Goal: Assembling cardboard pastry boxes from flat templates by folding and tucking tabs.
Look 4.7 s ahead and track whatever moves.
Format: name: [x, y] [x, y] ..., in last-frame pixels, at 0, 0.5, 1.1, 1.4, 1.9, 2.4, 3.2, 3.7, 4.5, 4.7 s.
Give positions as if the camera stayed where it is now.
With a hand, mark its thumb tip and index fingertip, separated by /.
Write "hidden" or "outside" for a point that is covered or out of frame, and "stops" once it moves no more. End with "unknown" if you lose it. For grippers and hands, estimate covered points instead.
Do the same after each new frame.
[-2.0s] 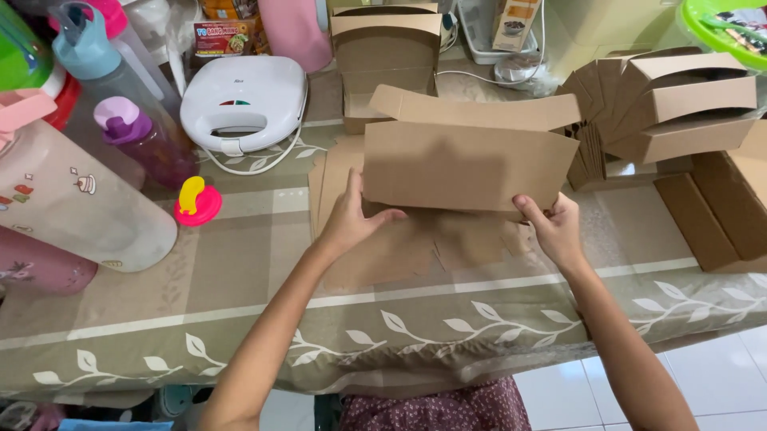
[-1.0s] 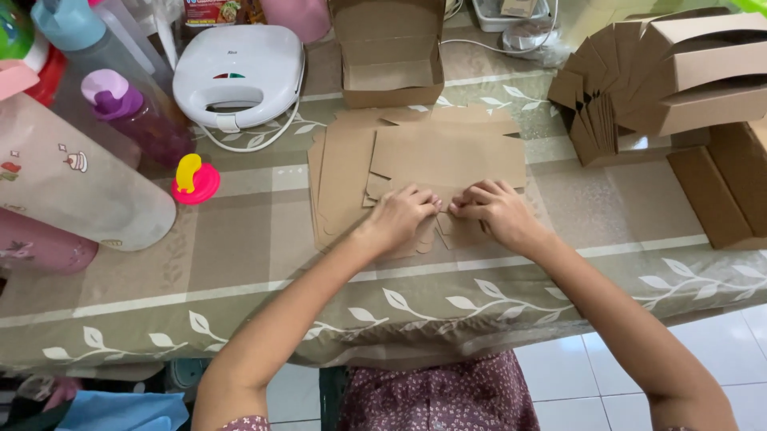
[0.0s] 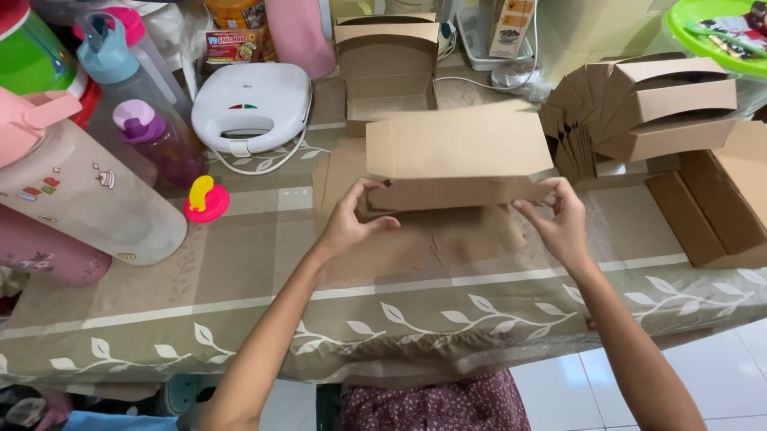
brown cardboard pastry box template: [455, 159] [446, 186] [439, 189] [431, 181] [429, 182] [429, 182] [442, 107] [448, 100] [414, 151] [413, 160]
left hand: [403, 225]/[389, 191] [398, 211]/[394, 201] [393, 195]/[364, 165] [394, 192]/[371, 157] [418, 251]/[429, 242] [419, 254]/[426, 236] [358, 123]/[337, 89] [355, 116]/[348, 112] [360, 163]/[330, 143] [364, 165]/[334, 135]
right hand: [514, 206]/[536, 185] [496, 204]/[509, 180] [491, 197]/[523, 150] [472, 195]/[499, 151] [462, 238]/[450, 240] [471, 241]/[452, 240] [521, 121]/[545, 79] [538, 100]/[599, 71] [487, 138]/[482, 151] [480, 149]/[477, 157]

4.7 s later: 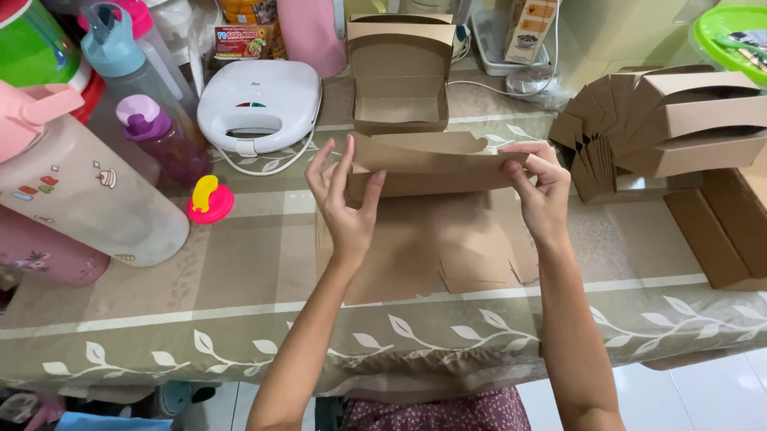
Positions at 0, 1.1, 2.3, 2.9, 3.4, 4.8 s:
brown cardboard pastry box template: [431, 168] [449, 152] [432, 167] [450, 160] [469, 122] [456, 128]
left hand: [380, 172]/[350, 139] [391, 182]/[343, 147] [365, 178]/[371, 173] [397, 187]/[391, 183] [384, 178]/[342, 151] [386, 179]/[380, 176]
right hand: [502, 159]/[497, 167] [558, 146]/[552, 154] [487, 171]/[487, 164] [516, 151]/[518, 147] [523, 157]/[526, 160] [512, 154]/[513, 154]

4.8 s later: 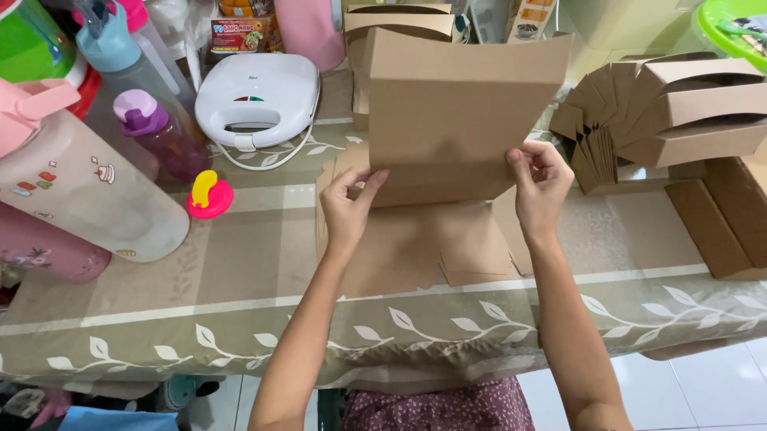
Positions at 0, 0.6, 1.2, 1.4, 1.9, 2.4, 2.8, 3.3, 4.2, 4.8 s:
brown cardboard pastry box template: [455, 120] [421, 117] [461, 114] [507, 94] [468, 109] [502, 105] [485, 112] [471, 119] [426, 136] [422, 145]
left hand: [385, 173]/[379, 170] [393, 178]/[385, 189] [385, 168]/[369, 150] [384, 175]/[360, 144] [415, 189]/[363, 142] [375, 170]/[356, 141] [367, 170]/[356, 145] [410, 195]/[400, 180] [370, 170]/[363, 179] [383, 177]/[375, 188]
right hand: [512, 146]/[513, 146] [493, 154]/[507, 131] [514, 148]/[513, 160] [552, 142]/[543, 155] [528, 150]/[522, 157] [562, 143]/[550, 149] [556, 148]/[546, 152] [530, 148]/[526, 154] [513, 151]/[530, 116] [491, 156]/[492, 144]

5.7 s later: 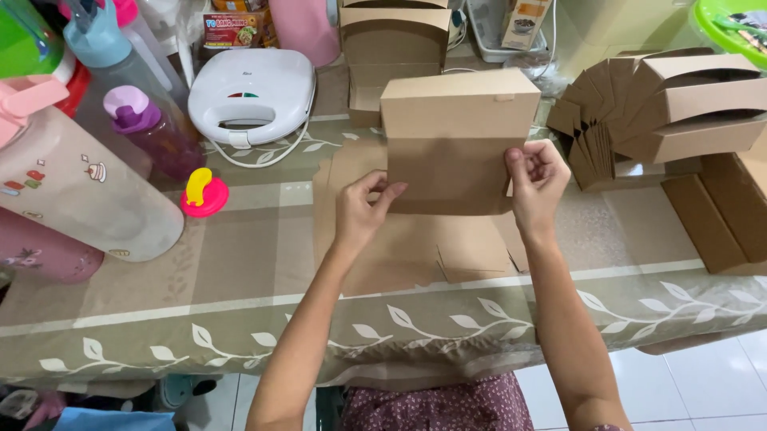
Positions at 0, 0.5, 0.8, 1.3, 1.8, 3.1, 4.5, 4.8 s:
brown cardboard pastry box template: [455, 141] [466, 113] [456, 116] [456, 120] [456, 121] [434, 125] [405, 173] [400, 172]
left hand: [401, 182]/[397, 188] [381, 169]/[348, 144] [390, 172]/[356, 137] [396, 176]/[357, 140] [398, 176]/[393, 168] [381, 173]/[382, 173] [452, 186]/[449, 181] [452, 186]/[451, 181]
right hand: [515, 148]/[516, 154] [508, 149]/[508, 159] [499, 149]/[497, 161] [502, 150]/[501, 163] [503, 148]/[503, 157] [485, 162]/[489, 161] [513, 185]/[502, 160] [474, 190]/[486, 177]

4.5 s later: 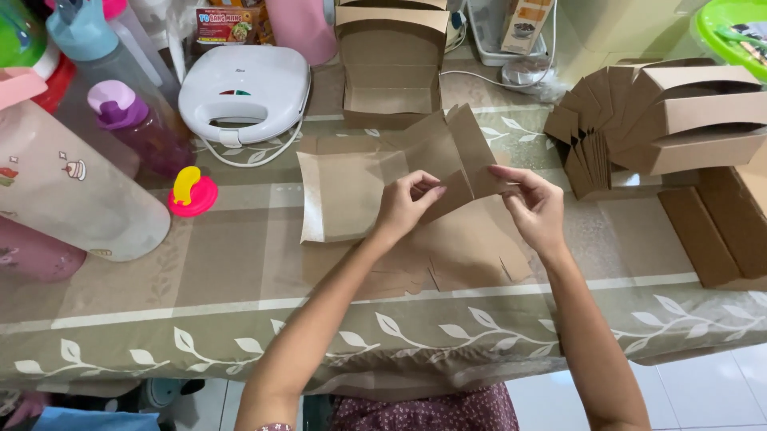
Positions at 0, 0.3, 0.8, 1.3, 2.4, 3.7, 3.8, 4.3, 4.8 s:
brown cardboard pastry box template: [395, 177] [389, 176] [383, 177] [378, 178] [379, 159] [385, 157] [386, 156] [385, 155] [383, 161]
left hand: [443, 192]/[441, 186] [443, 191]/[442, 186] [437, 184]/[440, 183] [440, 187]/[441, 182] [418, 170]/[414, 158] [418, 169]/[412, 176] [425, 175]/[419, 184] [426, 174]/[417, 173] [432, 196]/[423, 183]
right hand: [504, 193]/[493, 167] [465, 197]/[477, 184] [465, 194]/[455, 186] [459, 199]/[448, 196] [407, 212]/[405, 197] [432, 198]/[439, 194] [433, 197]/[442, 194] [441, 190]/[456, 183] [436, 196]/[450, 188]

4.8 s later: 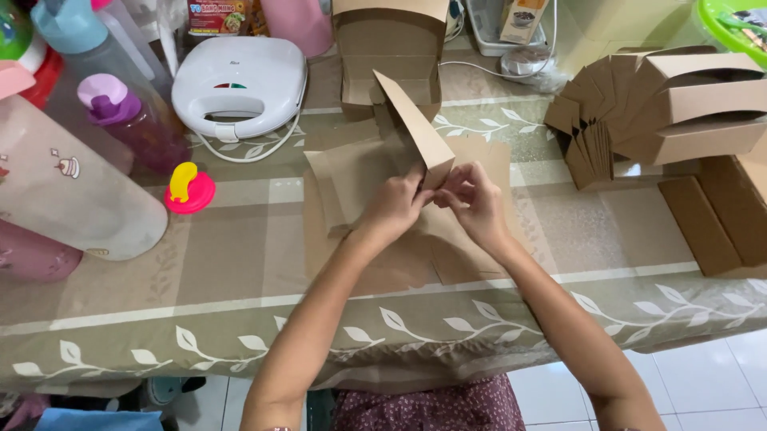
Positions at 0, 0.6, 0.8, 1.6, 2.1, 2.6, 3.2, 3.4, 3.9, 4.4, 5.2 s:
brown cardboard pastry box template: [383, 156] [445, 118] [422, 134] [392, 160] [395, 151] [399, 149] [391, 150] [392, 149] [373, 137] [377, 144] [387, 151]
left hand: [434, 191]/[425, 178] [430, 194]/[454, 170] [403, 149]/[439, 145] [446, 184]/[437, 165] [432, 164]/[429, 157] [434, 169]/[426, 161] [432, 168]/[426, 172] [442, 176]/[432, 174] [377, 123]/[378, 122] [425, 156]/[426, 149] [421, 154]/[419, 159]
right hand: [437, 192]/[452, 183] [460, 210]/[521, 128] [424, 226]/[498, 140] [457, 167]/[455, 170] [457, 160]/[468, 163] [454, 164]/[469, 165] [454, 168]/[458, 168] [450, 167]/[459, 165] [442, 182]/[435, 162] [452, 180]/[440, 168] [424, 192]/[443, 176]

